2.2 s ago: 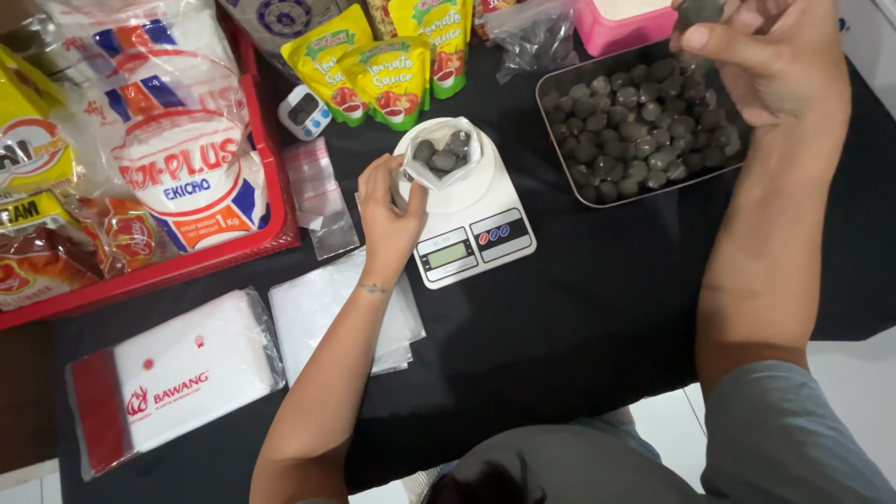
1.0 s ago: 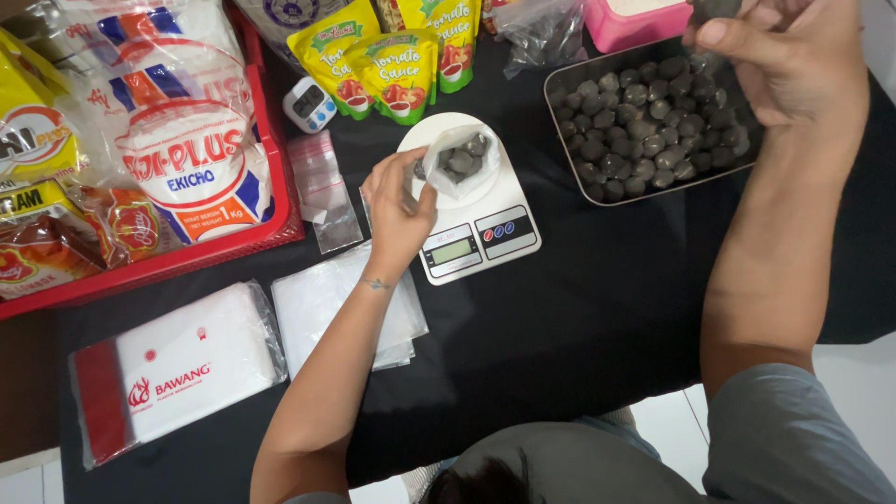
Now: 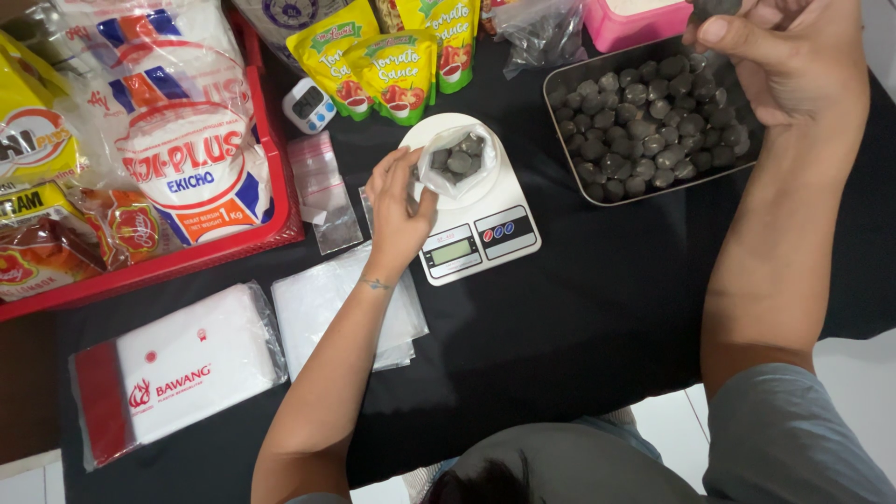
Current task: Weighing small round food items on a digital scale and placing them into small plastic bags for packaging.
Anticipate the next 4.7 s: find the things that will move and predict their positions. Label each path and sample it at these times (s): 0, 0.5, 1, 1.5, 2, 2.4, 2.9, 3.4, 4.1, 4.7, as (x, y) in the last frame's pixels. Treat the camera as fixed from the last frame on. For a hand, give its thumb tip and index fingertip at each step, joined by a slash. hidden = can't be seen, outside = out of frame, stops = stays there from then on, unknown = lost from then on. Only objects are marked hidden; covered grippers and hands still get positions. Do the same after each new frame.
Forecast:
clear plastic bag of dark balls: (456, 161) (456, 161) (456, 161) (456, 161) (456, 161) (458, 160) (449, 159) (448, 152) (448, 147) (448, 144)
small dark round ball: (714, 7) (714, 7) (713, 6) (647, 17) (592, 41) (516, 93) (464, 158) hidden hidden hidden
left hand: (431, 189)/(426, 153) (431, 189)/(427, 154) (430, 190)/(426, 154) (428, 190)/(424, 150) (435, 197)/(425, 150) (435, 200)/(431, 171) (433, 176)/(413, 180) (431, 171)/(424, 176) (423, 159)/(419, 170) (448, 185)/(416, 147)
right hand: (704, 25)/outside (702, 26)/(737, 16) (702, 23)/outside (652, 49)/outside (592, 63)/(597, 22) (518, 111)/(514, 76) (470, 172)/(463, 157) (453, 141)/(441, 125) (464, 119)/(445, 123) (461, 172)/(455, 124)

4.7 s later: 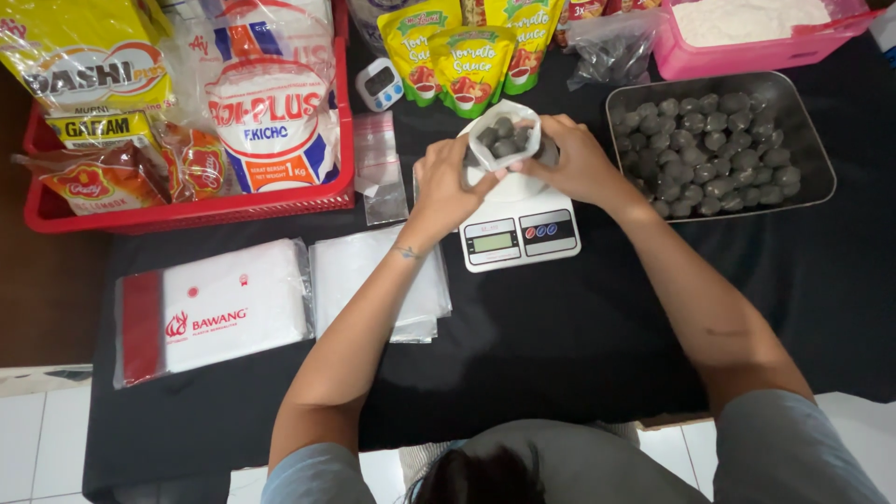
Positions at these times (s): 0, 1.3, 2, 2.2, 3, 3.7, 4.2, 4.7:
left hand: (501, 179)/(476, 138) (493, 160)/(485, 121) (493, 161)/(487, 122) (493, 155)/(488, 123) (488, 149)/(485, 127) (489, 148)/(484, 127) (454, 152)/(459, 106) (425, 102)/(417, 74)
right hand: (514, 169)/(516, 123) (539, 151)/(528, 115) (539, 155)/(528, 120) (539, 154)/(529, 122) (542, 146)/(526, 123) (529, 154)/(521, 122) (552, 136)/(533, 104) (424, 335)/(396, 307)

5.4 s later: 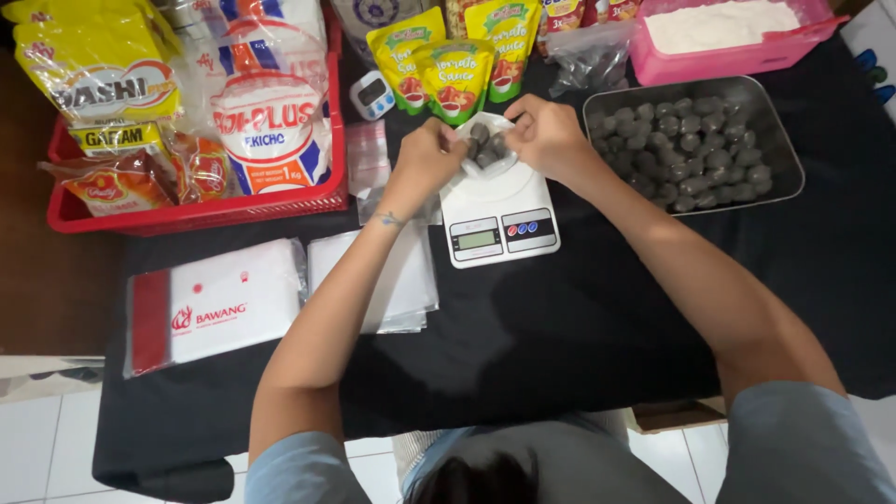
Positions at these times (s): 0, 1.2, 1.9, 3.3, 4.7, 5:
clear plastic bag of dark balls: (487, 146) (506, 126) (500, 128) (498, 119) (488, 131) (486, 128)
left hand: (461, 143)/(455, 145) (476, 120)/(472, 104) (455, 112)/(453, 113) (457, 112)/(469, 86) (450, 122)/(435, 123) (466, 120)/(465, 115)
right hand: (510, 136)/(508, 120) (540, 116)/(524, 98) (540, 98)/(531, 100) (542, 101)/(536, 70) (527, 116)/(522, 111) (519, 104)/(516, 106)

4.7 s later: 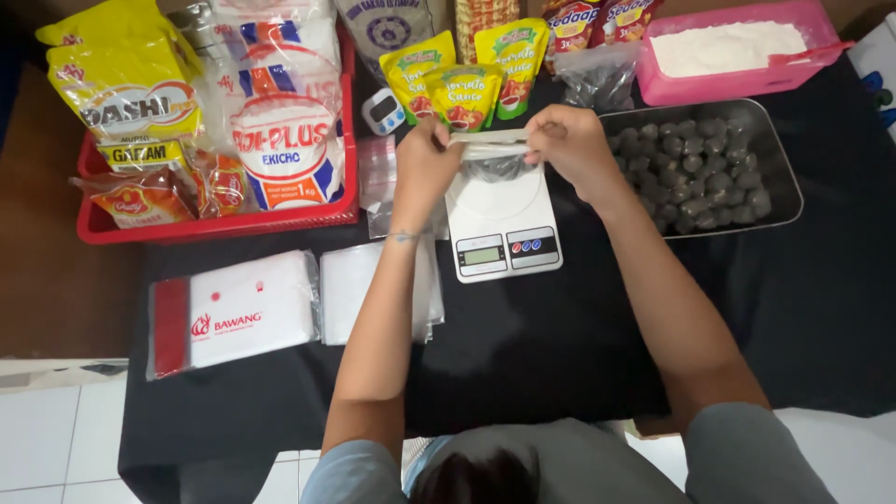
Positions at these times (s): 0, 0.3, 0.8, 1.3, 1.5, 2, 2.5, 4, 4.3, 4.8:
clear plastic bag of dark balls: (494, 155) (492, 154) (502, 142) (498, 147) (500, 153) (497, 144) (498, 134) (496, 136) (495, 144) (500, 135)
left hand: (458, 145)/(443, 146) (473, 146)/(472, 140) (461, 130)/(473, 127) (478, 134)/(470, 122) (469, 132)/(471, 123) (455, 126)/(447, 115) (450, 110)/(458, 103) (460, 116)/(450, 121) (463, 108)/(462, 101) (449, 112)/(447, 91)
right hand: (532, 142)/(527, 137) (524, 132)/(521, 133) (540, 124)/(528, 125) (523, 127)/(530, 132) (534, 129)/(538, 121) (538, 120)/(523, 108) (547, 94)/(530, 81) (540, 101)/(532, 85) (544, 95)/(533, 76) (555, 99)/(543, 70)

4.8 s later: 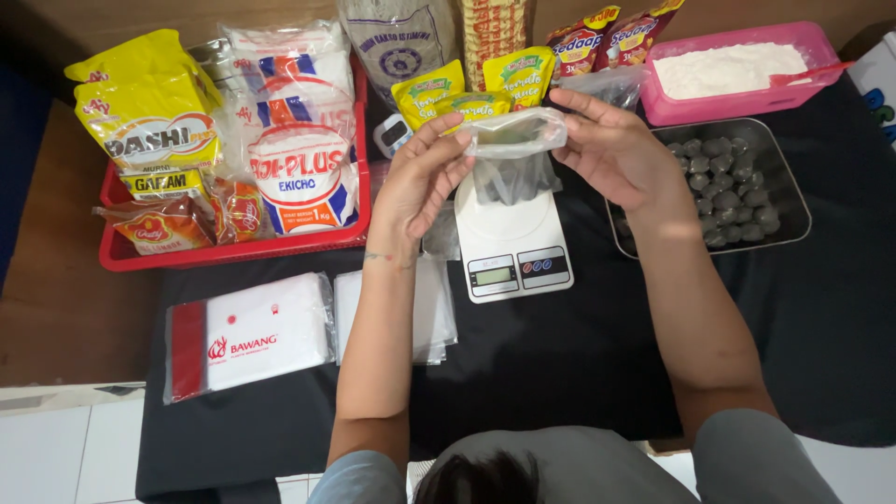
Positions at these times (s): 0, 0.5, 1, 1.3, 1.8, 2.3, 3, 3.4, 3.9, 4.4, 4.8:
clear plastic bag of dark balls: (512, 160) (510, 173) (505, 162) (505, 164) (506, 161) (507, 151) (519, 156) (521, 152) (512, 135) stops
left hand: (464, 139)/(460, 119) (461, 146)/(471, 102) (458, 129)/(467, 112) (466, 124)/(463, 115) (470, 137)/(463, 100) (447, 108)/(451, 85) (443, 100)/(460, 86) (475, 104)/(454, 75) (456, 75)/(468, 57) (446, 68)/(475, 73) (433, 80)/(438, 76)
right hand: (566, 125)/(554, 97) (552, 134)/(550, 87) (565, 122)/(539, 103) (560, 113)/(543, 86) (556, 119)/(554, 81) (593, 87)/(566, 50) (600, 57)/(561, 48) (562, 96)/(560, 50) (606, 38)/(570, 36) (578, 30)/(565, 42) (571, 44)/(576, 44)

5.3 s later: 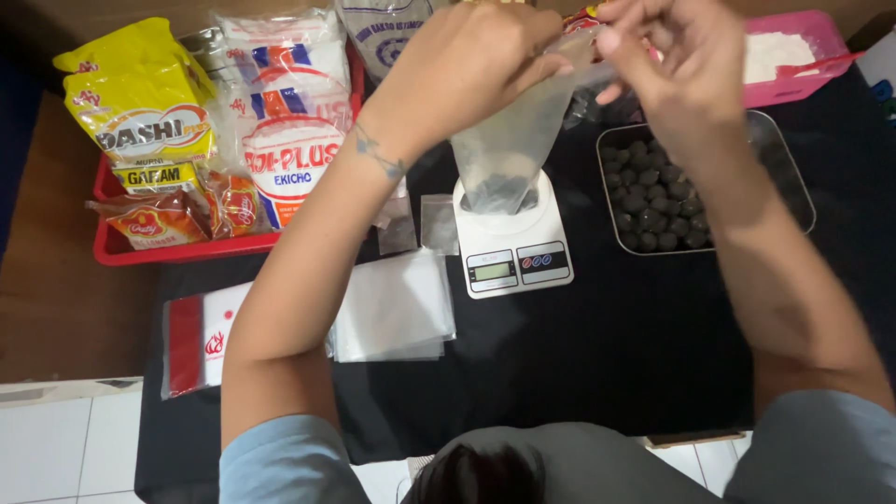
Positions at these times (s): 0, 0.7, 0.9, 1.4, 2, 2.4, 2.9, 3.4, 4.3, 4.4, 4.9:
clear plastic bag of dark balls: (510, 133) (507, 152) (490, 162) (489, 177) (520, 153) (513, 125) (518, 129) (508, 133) (507, 121) (511, 120) (519, 118)
left hand: (569, 68)/(518, 58) (543, 87)/(462, 5) (465, 218)/(398, 76) (502, 199)/(491, 166) (500, 138)/(494, 135) (475, 84)/(506, 98) (459, 56)/(492, 55) (500, 181)/(501, 175) (492, 161)/(496, 182) (494, 161)/(498, 183) (501, 156)/(502, 172)
right hand: (596, 34)/(608, 44) (524, 203)/(507, 188) (526, 202)/(505, 183) (522, 197)/(516, 174) (542, 162)/(562, 171) (565, 116)/(561, 109) (570, 110)/(572, 100) (555, 124)/(604, 25) (500, 211)/(508, 175) (502, 207)/(508, 179) (511, 196)/(517, 168)

